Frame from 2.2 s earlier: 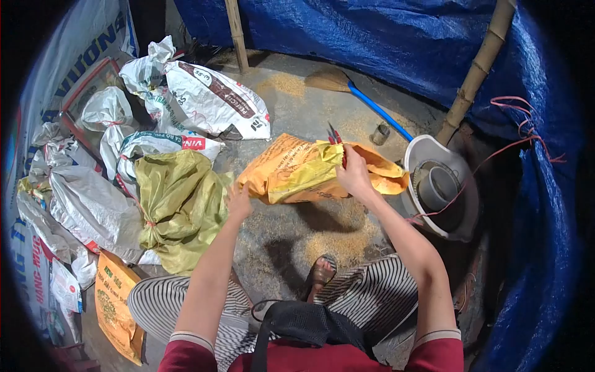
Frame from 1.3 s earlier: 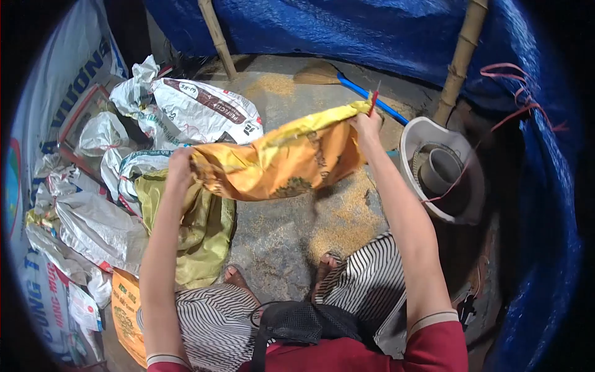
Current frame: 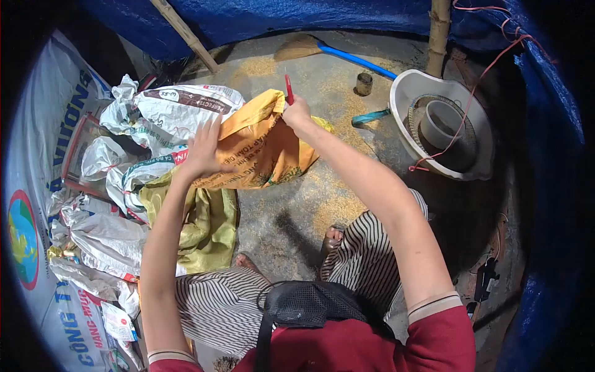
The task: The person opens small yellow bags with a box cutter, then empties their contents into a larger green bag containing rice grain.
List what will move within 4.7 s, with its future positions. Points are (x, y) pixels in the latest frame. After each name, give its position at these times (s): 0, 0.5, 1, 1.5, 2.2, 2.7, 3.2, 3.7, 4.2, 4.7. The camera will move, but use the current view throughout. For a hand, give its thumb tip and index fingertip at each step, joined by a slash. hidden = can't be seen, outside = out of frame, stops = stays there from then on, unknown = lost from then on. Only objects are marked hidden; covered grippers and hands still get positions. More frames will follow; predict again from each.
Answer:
orange-yellow printed soil bag: (260, 149) (253, 116) (247, 97) (248, 96) (241, 69) (230, 80) (201, 82) (186, 112) (202, 118) (213, 107)
red-handled cutter: (289, 91) (294, 41) (310, 4) outside outside outside outside outside hidden hidden
left hand: (234, 165)/(221, 118) (184, 134)/(184, 127) (157, 90)/(162, 71) (151, 102)/(155, 88) (130, 67)/(133, 48) (115, 74)/(118, 66) (67, 92)/(69, 83) (56, 120)/(58, 112) (86, 135)/(71, 132) (154, 148)/(160, 139)
right hand: (281, 102)/(282, 103) (280, 55)/(284, 58) (289, 20)/(287, 15) (301, 21)/(298, 18) outside outside outside outside outside outside

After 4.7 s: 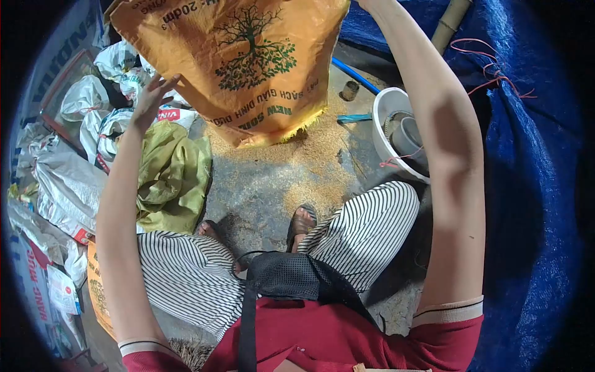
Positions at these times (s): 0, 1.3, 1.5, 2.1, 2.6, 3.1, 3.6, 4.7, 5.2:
orange-yellow printed soil bag: (249, 56) (212, 115) (212, 119) (209, 121) (379, 38) (418, 108) (400, 113) (388, 108) (388, 108)
red-handled cutter: hidden (315, 109) (310, 104) (279, 102) hidden hidden hidden (232, 119) (159, 171)
tied green woven sack: (172, 179) (172, 179) (172, 179) (172, 179) (172, 179) (172, 179) (172, 179) (159, 182) (159, 182)
left hand: (174, 74)/(176, 72) (177, 142)/(180, 136) (184, 146)/(185, 140) (180, 153)/(183, 150) (218, 121)/(221, 112) (223, 129)/(227, 127) (204, 145)/(208, 147) (132, 200)/(132, 194) (138, 207)/(139, 205)
right hand: outside (298, 103)/(297, 111) (291, 103)/(295, 108) (266, 117)/(267, 113) (432, 50)/(435, 51) (407, 137)/(403, 141) (349, 136)/(356, 135) (225, 111)/(226, 114) (154, 181)/(160, 185)

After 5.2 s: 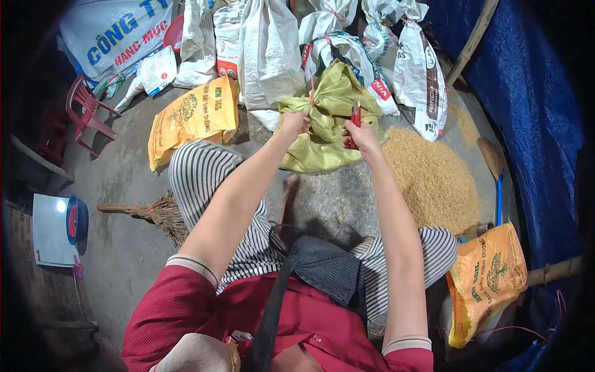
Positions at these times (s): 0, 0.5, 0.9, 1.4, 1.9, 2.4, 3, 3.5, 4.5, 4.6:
red-handled cutter: (356, 121) (309, 125) (292, 126) (300, 132) (313, 131) (313, 121) (312, 108) (354, 140) (415, 196) (412, 197)
orange-yellow printed soil bag: (193, 115) (193, 115) (193, 115) (192, 117) (190, 115) (254, 151) (262, 146) (333, 140) (346, 161) (344, 161)
tied green woven sack: (330, 119) (349, 102) stops
left hand: (305, 114)/(307, 114) (244, 115)/(243, 117) (222, 123)/(228, 126) (224, 122)/(228, 123) (210, 102)/(218, 101) (306, 147)/(315, 153) (323, 139)/(335, 155) (384, 206)/(382, 205) (391, 197)/(393, 216) (391, 193)/(396, 199)
right hand: (346, 121)/(344, 129) (299, 126)/(300, 131) (284, 128)/(285, 133) (293, 132)/(292, 137) (305, 130)/(303, 135) (299, 125)/(311, 132) (302, 119)/(300, 115) (406, 138)/(405, 131) (405, 197)/(406, 201) (404, 196)/(403, 200)

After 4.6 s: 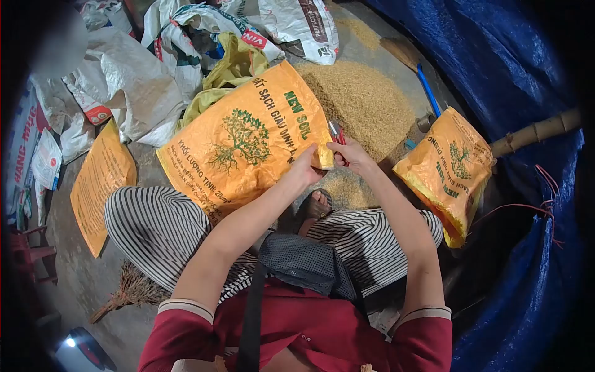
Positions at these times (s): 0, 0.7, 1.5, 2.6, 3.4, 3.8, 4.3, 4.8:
red-handled cutter: (338, 139) (342, 156) (336, 156) stops
left hand: (313, 144)/(322, 146) (325, 173)/(326, 175) (318, 171)/(318, 178) (318, 177)/(316, 184) stops
right hand: (328, 142)/(330, 146) (338, 161)/(350, 167) (333, 159)/(346, 164) (330, 155)/(341, 164) (328, 159)/(340, 166) (324, 160)/(337, 165) (328, 157)/(340, 165) (328, 155)/(340, 163)

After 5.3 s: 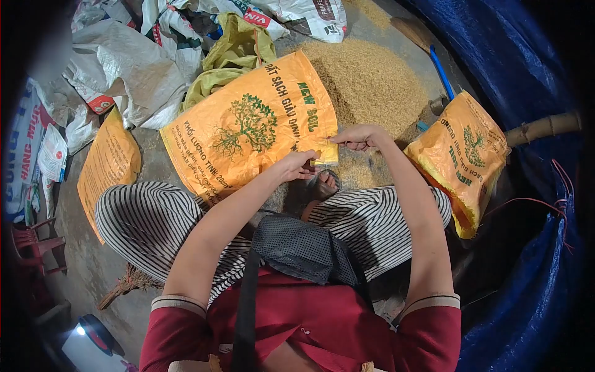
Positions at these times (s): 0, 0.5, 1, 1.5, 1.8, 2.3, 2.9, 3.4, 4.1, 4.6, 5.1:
red-handled cutter: (337, 140) (335, 139) (345, 142) (342, 150) (337, 146) (345, 151) (341, 153) (337, 150) (335, 151) (359, 112) (341, 135)
left hand: (318, 154)/(317, 160) (316, 155)/(315, 162) (320, 156)/(317, 164) (322, 158)/(320, 164) (321, 157)/(318, 163) (321, 156)/(320, 162) (318, 155)/(320, 159) (316, 155)/(319, 159) (317, 156)/(319, 159) (319, 159)/(316, 166) (320, 164)/(316, 172)
right hand: (330, 140)/(348, 145) (328, 137)/(342, 144) (339, 140)/(357, 149) (338, 149)/(354, 156) (331, 143)/(347, 153) (341, 151)/(359, 156) (334, 152)/(351, 160) (332, 149)/(347, 157) (330, 151)/(348, 157) (351, 101)/(363, 120) (333, 135)/(349, 144)

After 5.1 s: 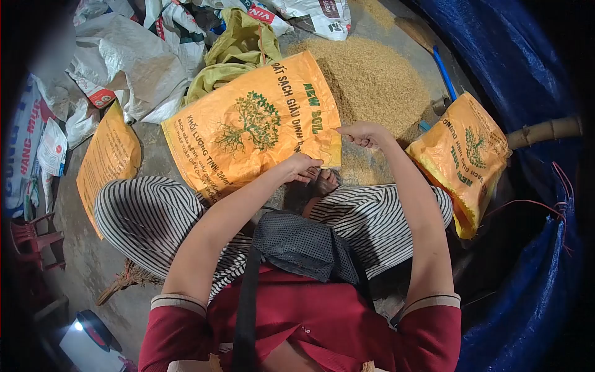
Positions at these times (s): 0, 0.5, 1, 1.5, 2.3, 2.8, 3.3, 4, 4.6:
red-handled cutter: (345, 133) (341, 139) (340, 136) (339, 132) (330, 112) (341, 128) (341, 128) (335, 124) (325, 131)
left hand: (323, 161)/(318, 169) (322, 167)/(317, 174) (318, 165)/(314, 172) (319, 167)/(314, 176) (316, 132)/(316, 133) (309, 136)/(308, 139) (304, 140)/(303, 140) (310, 134)/(308, 131) (312, 132)/(314, 131)
right hand: (336, 132)/(352, 142) (332, 137)/(348, 146) (332, 132)/(345, 142) (333, 127)/(347, 138) (328, 103)/(340, 121) (334, 130)/(349, 137) (332, 129)/(350, 137) (332, 119)/(339, 132) (321, 125)/(330, 139)

